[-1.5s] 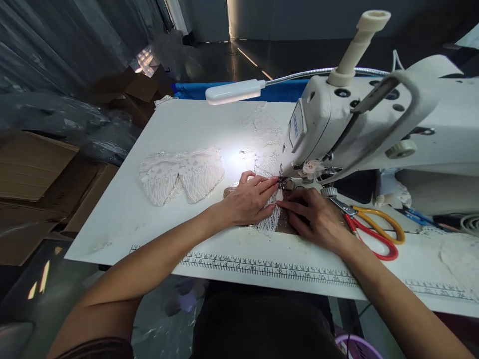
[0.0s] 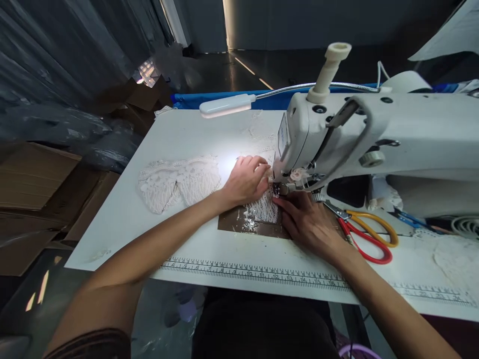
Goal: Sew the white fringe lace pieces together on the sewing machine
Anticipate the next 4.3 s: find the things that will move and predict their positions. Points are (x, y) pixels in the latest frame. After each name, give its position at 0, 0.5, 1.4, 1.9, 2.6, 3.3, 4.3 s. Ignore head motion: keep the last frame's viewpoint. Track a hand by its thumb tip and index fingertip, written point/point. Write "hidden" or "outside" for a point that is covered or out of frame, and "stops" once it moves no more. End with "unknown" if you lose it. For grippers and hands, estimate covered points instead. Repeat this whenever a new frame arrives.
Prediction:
white fringe lace piece: (262, 194) (267, 201) (264, 200) (267, 196) (266, 193) (259, 186) (260, 177)
left hand: (266, 178)/(268, 173) (268, 201)/(270, 198) (269, 208)/(270, 208) (272, 216)/(270, 218) (267, 215)/(269, 220) (264, 226)/(271, 214) (267, 216)/(276, 197)
right hand: (283, 216)/(274, 201) (308, 215)/(293, 203) (283, 222)/(272, 211) (290, 221)/(275, 214) (287, 214)/(273, 204) (287, 210)/(276, 199) (287, 212)/(277, 198)

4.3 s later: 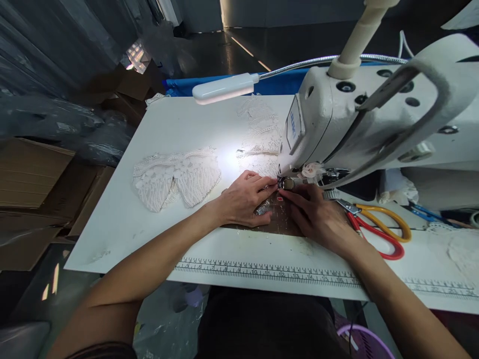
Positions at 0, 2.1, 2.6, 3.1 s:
white fringe lace piece: (264, 172) (266, 159) stops
white fringe lace piece: (177, 175) (186, 186) (180, 196) (183, 193)
left hand: (271, 213)/(280, 193) (198, 188)/(191, 165) (188, 203)/(186, 196) (192, 187)/(196, 197)

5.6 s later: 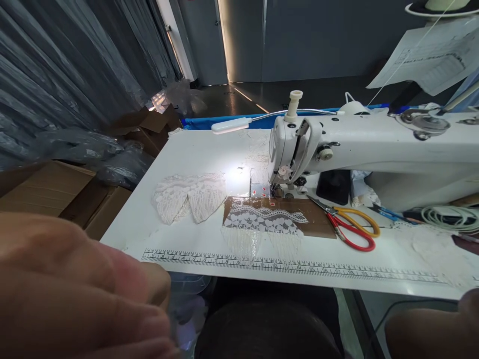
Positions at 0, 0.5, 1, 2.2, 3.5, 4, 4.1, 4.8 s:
white fringe lace piece: (265, 227) (265, 227) (270, 227) (273, 216) (259, 218) stops

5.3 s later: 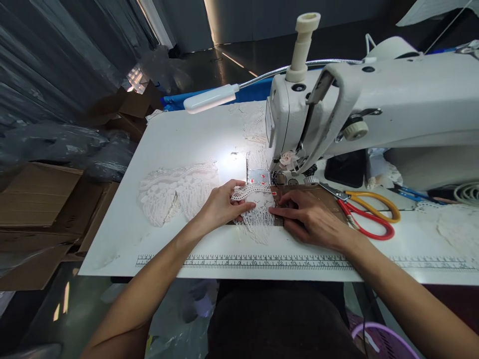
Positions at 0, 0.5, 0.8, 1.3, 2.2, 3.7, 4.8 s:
white fringe lace piece: (257, 210) (258, 211) (258, 212) (261, 211) (261, 205) (264, 197) (261, 188)
left hand: (257, 206)/(246, 187) (259, 208)/(247, 187) (256, 209)/(247, 187) (269, 209)/(272, 203) (270, 201)/(273, 186) (271, 197)/(271, 185) (267, 209)/(266, 204)
right hand: (286, 220)/(268, 214) (286, 220)/(269, 215) (285, 220)/(269, 215) (286, 220)/(268, 215) (285, 210)/(270, 201) (285, 201)/(269, 190) (317, 208)/(305, 199)

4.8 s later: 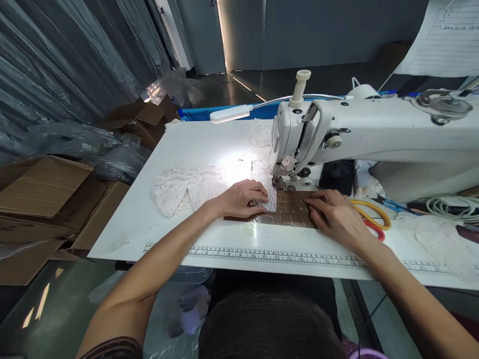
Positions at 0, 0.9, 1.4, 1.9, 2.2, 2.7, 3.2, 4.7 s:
white fringe lace piece: (263, 189) (264, 185) (265, 185) (264, 185) (264, 182) (262, 178) (261, 176) (258, 162)
left hand: (267, 208)/(267, 205) (269, 203)/(271, 207) (271, 206)/(270, 209) (268, 208)/(270, 210) (266, 214)/(271, 212) (266, 212)/(272, 204) (268, 208)/(275, 197) (271, 200)/(272, 178)
right hand: (312, 211)/(302, 203) (283, 216)/(270, 213) (284, 202)/(274, 191) (285, 203)/(273, 195) (286, 205)/(273, 199) (283, 201)/(274, 192) (285, 205)/(273, 196) (295, 216)/(290, 197)

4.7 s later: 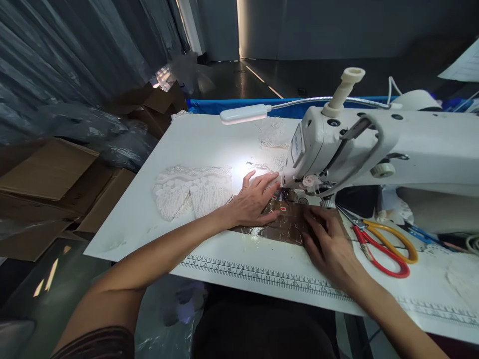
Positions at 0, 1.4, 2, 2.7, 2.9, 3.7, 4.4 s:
white fringe lace piece: (192, 189) (273, 238) (279, 307) (289, 230) (286, 229) (264, 226) (264, 223)
left hand: (280, 213)/(283, 189) (281, 246)/(278, 241) (281, 303)/(304, 303) (270, 234)/(277, 228) (267, 236)/(275, 227) (262, 216)/(257, 196) (261, 214)/(255, 195)
right hand: (305, 235)/(302, 213) (296, 259)/(286, 233) (308, 283)/(283, 266) (313, 208)/(320, 223) (309, 218)/(314, 221) (289, 226)/(278, 212) (290, 222)/(279, 207)

